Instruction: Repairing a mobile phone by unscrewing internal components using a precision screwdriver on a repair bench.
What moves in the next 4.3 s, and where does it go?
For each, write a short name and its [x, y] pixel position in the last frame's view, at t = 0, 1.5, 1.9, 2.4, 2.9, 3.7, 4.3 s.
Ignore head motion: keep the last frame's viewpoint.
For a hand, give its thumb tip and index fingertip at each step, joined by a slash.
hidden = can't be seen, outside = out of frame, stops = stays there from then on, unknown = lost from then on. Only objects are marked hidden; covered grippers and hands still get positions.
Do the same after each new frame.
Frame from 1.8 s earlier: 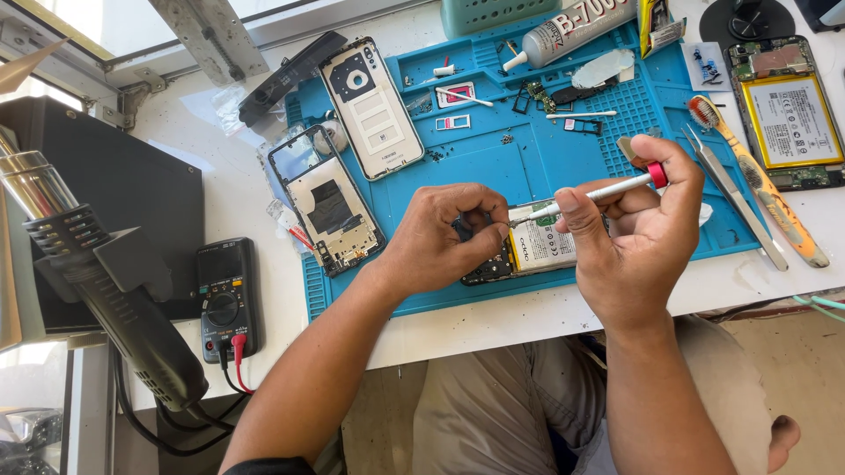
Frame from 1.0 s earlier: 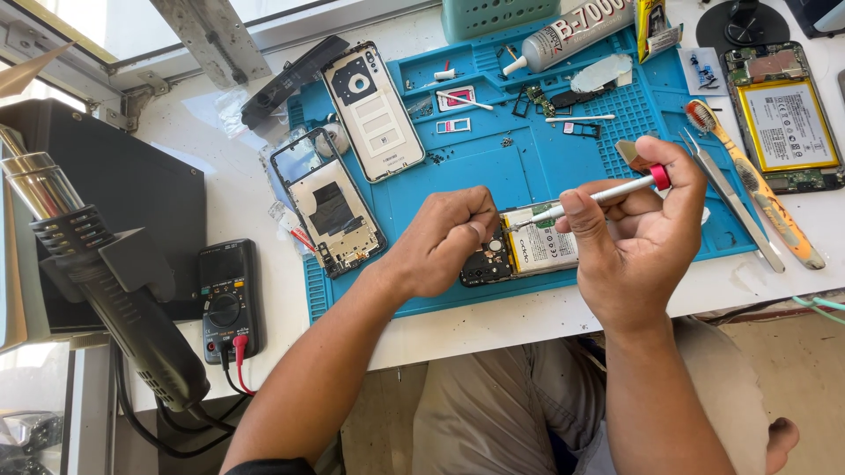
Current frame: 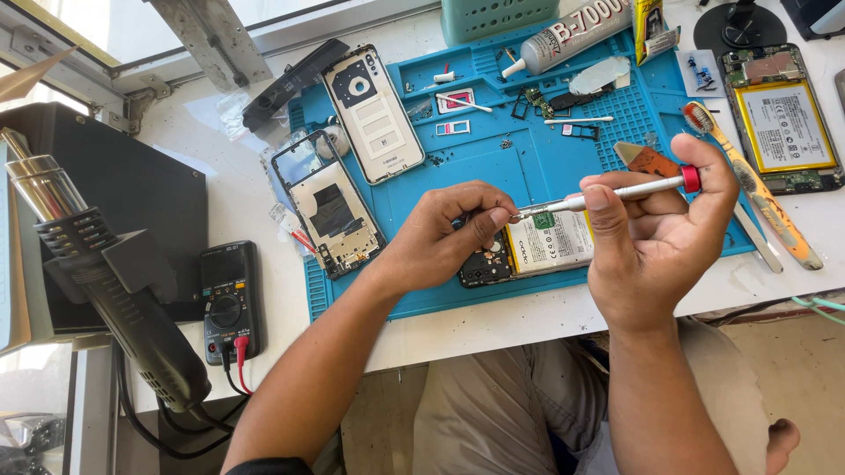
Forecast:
silver precision screwdriver with red cap: [613, 195] [607, 191] [611, 192] [536, 230] [519, 233] [512, 239] [510, 245]
left hand: [503, 213]/[516, 223] [504, 216]/[514, 225] [497, 214]/[517, 227] [466, 190]/[486, 191] [465, 192]/[485, 191] [469, 193]/[489, 194] [470, 194]/[490, 199]
right hand: [595, 182]/[674, 146] [574, 193]/[683, 140] [577, 190]/[689, 138] [512, 251]/[549, 179] [496, 259]/[524, 186] [493, 256]/[514, 198] [501, 258]/[512, 209]

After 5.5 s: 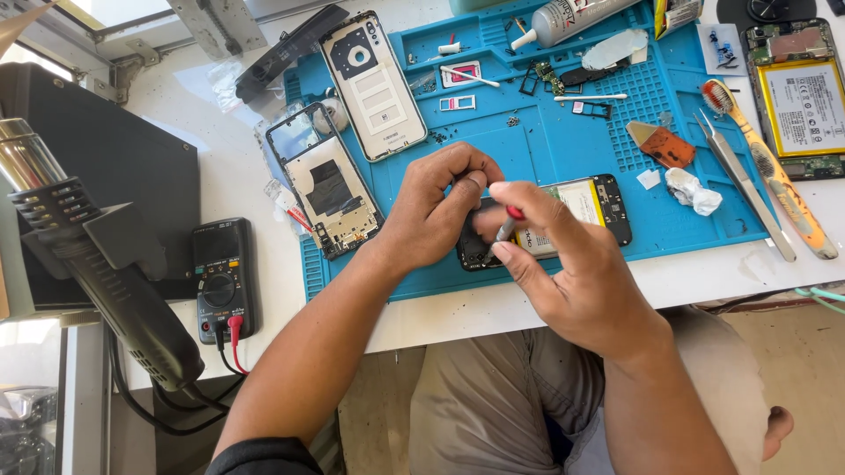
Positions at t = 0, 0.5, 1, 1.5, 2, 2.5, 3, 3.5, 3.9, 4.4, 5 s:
silver precision screwdriver with red cap: [507, 228] [511, 222] [510, 220] [513, 219] [510, 224] [516, 218] [517, 215] [515, 217] [522, 209] [598, 169] [601, 168]
left hand: [477, 173]/[495, 185] [478, 174]/[495, 186] [483, 174]/[491, 188] [485, 174]/[498, 185] [488, 175]/[498, 188] [487, 177]/[499, 188] [490, 179]/[503, 190] [494, 181]/[500, 193] [493, 182]/[506, 193] [492, 198]/[514, 190] [513, 208]/[514, 205]
right hand: [499, 252]/[496, 192] [490, 250]/[507, 182] [495, 249]/[504, 179] [488, 254]/[507, 183] [497, 251]/[500, 189] [489, 252]/[512, 178] [493, 248]/[517, 174] [496, 245]/[508, 180] [496, 242]/[520, 161] [574, 176]/[657, 113] [574, 175]/[655, 114]

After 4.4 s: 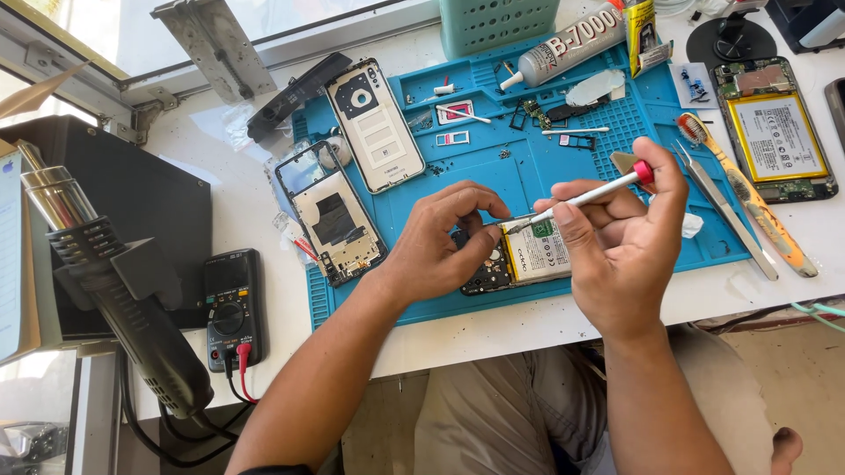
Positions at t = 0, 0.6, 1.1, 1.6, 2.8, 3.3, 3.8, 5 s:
silver precision screwdriver with red cap: [581, 199] [583, 198] [591, 200] [606, 198] [594, 206] [518, 234] [493, 245] [508, 235]
left hand: [486, 227]/[507, 219] [506, 236]/[507, 233] [497, 233]/[499, 234] [504, 224]/[507, 235] [487, 218]/[504, 228] [444, 184]/[462, 178] [447, 185]/[466, 180] [453, 189]/[470, 186]
right hand: [559, 206]/[630, 149] [559, 205]/[628, 150] [572, 203]/[650, 152] [586, 201]/[671, 150] [573, 212]/[652, 162] [501, 254]/[530, 196] [484, 266]/[495, 209] [487, 251]/[518, 202]

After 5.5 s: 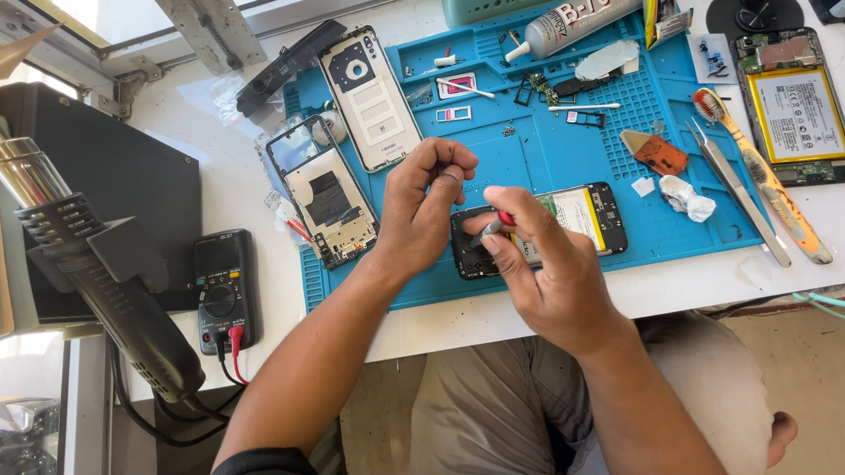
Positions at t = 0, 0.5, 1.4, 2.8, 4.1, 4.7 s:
silver precision screwdriver with red cap: [492, 227] [504, 218] [492, 225] [569, 185] [587, 179] [598, 176]
left hand: [452, 169]/[472, 168] [455, 171]/[474, 168] [454, 171]/[475, 169] [488, 194]/[500, 192] [503, 206]/[504, 209] [499, 201]/[500, 201]
right hand: [488, 242]/[492, 194] [488, 238]/[507, 184] [479, 245]/[489, 189] [541, 204]/[613, 139] [556, 193]/[649, 131] [569, 186]/[662, 129]

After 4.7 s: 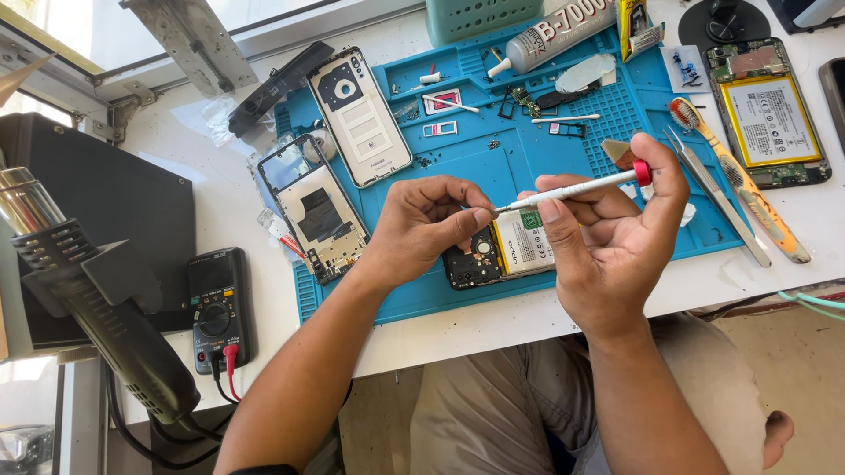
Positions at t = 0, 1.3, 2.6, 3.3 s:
silver precision screwdriver with red cap: [576, 189] [581, 196] [554, 202] [492, 223]
left hand: [484, 214]/[486, 215] [482, 207]/[492, 212] [447, 180]/[474, 187] [426, 165]/[455, 174]
right hand: [549, 199]/[633, 143] [558, 207]/[646, 157] [529, 218]/[603, 153] [485, 239]/[503, 186]

